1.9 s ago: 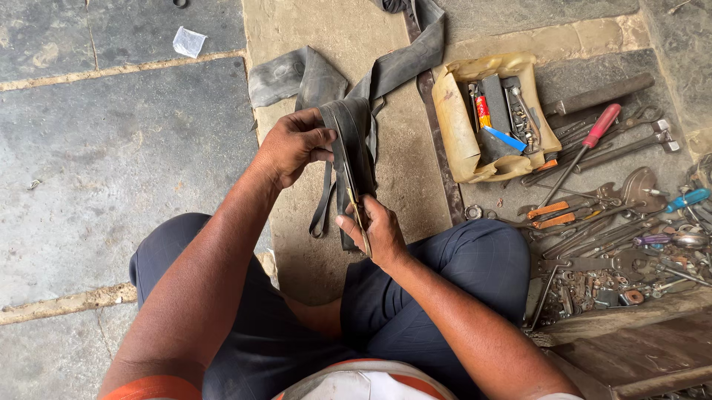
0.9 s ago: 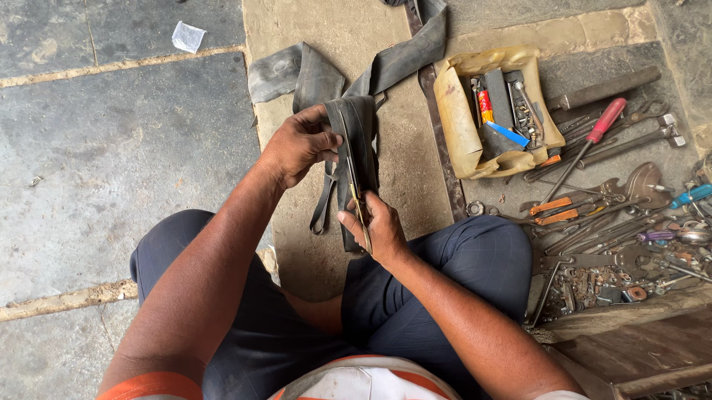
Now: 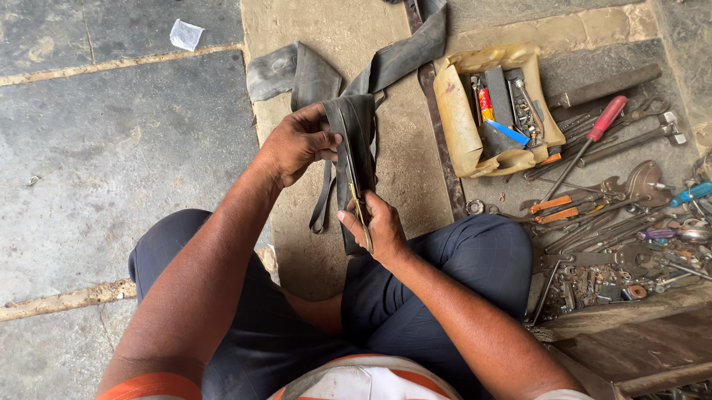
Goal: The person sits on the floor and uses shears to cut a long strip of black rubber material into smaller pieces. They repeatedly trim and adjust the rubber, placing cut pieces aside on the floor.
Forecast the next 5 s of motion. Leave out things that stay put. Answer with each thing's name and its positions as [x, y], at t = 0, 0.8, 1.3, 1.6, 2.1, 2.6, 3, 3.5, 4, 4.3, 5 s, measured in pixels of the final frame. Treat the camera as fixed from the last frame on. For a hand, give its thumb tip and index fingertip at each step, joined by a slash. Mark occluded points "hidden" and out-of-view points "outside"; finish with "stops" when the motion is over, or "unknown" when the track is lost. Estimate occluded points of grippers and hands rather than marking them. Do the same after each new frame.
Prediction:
left hand: [339, 136]/[344, 116] [339, 140]/[344, 117] [326, 129]/[332, 113] [339, 144]/[341, 112] [324, 127]/[329, 116] [331, 140]/[335, 115] [325, 135]/[330, 112] [328, 140]/[331, 110] [335, 142]/[338, 113] [329, 139]/[331, 110] [334, 143]/[339, 115]

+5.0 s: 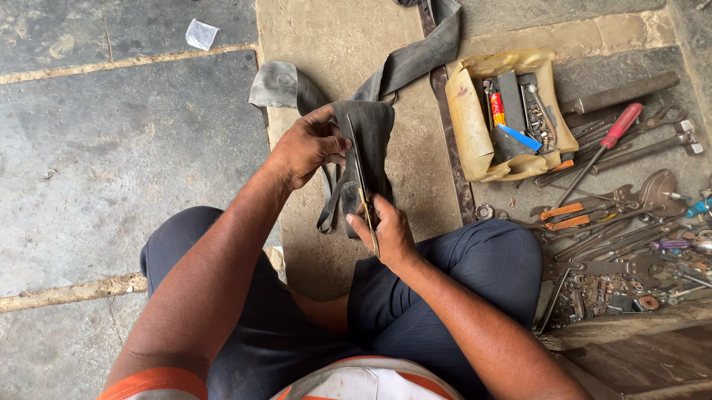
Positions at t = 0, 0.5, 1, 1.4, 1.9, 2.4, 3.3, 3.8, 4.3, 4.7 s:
left hand: [348, 143]/[354, 115] [348, 144]/[354, 119] [343, 137]/[349, 116] [352, 144]/[356, 127] [338, 128]/[343, 120] [347, 145]/[352, 127] [343, 144]/[349, 124] [336, 136]/[342, 121] [342, 144]/[346, 125] [338, 140]/[343, 128]

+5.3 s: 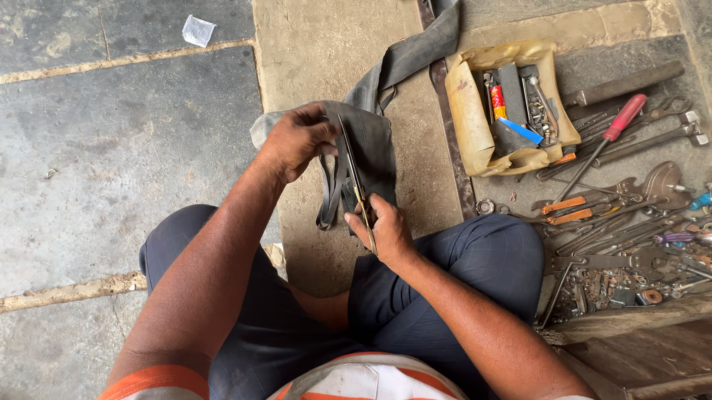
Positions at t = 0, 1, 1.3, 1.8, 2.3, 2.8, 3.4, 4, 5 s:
left hand: [335, 128]/[340, 116] [331, 121]/[334, 115] [343, 138]/[347, 116] [332, 126]/[337, 113] [339, 136]/[344, 115] [338, 140]/[345, 121] [333, 133]/[338, 120] [343, 143]/[348, 117] [341, 141]/[345, 117]

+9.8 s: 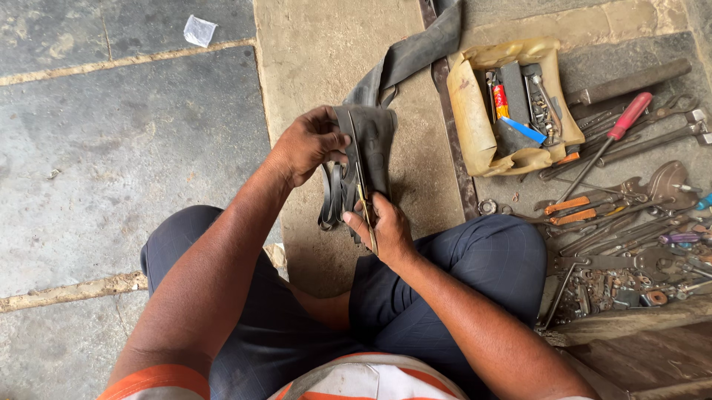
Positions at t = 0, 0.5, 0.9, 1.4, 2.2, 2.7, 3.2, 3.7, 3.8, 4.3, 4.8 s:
left hand: [347, 138]/[348, 124] [337, 128]/[340, 116] [346, 136]/[349, 121] [335, 125]/[337, 117] [341, 131]/[341, 121] [343, 139]/[339, 130] [337, 126]/[333, 122] [345, 139]/[341, 130] [343, 136]/[339, 129] [336, 126]/[335, 127] [343, 131]/[343, 133]

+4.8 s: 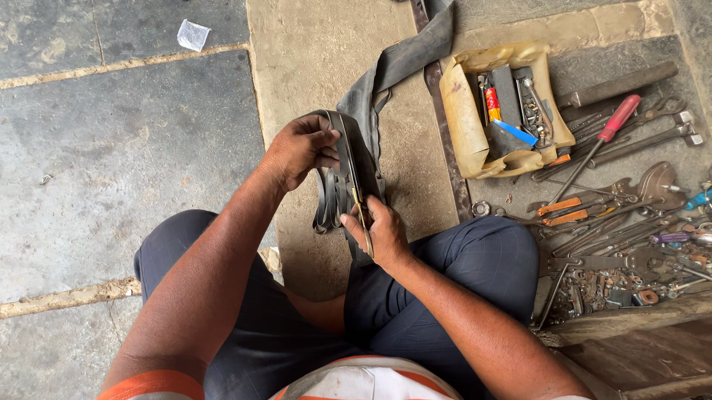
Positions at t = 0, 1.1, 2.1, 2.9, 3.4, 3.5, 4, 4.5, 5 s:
left hand: [337, 133]/[337, 135] [327, 125]/[332, 131] [327, 127]/[337, 129] [333, 124]/[336, 129] [338, 130]/[341, 132] [339, 129]/[342, 131] [331, 121]/[337, 130] [326, 115]/[332, 130] [340, 132]/[339, 147]

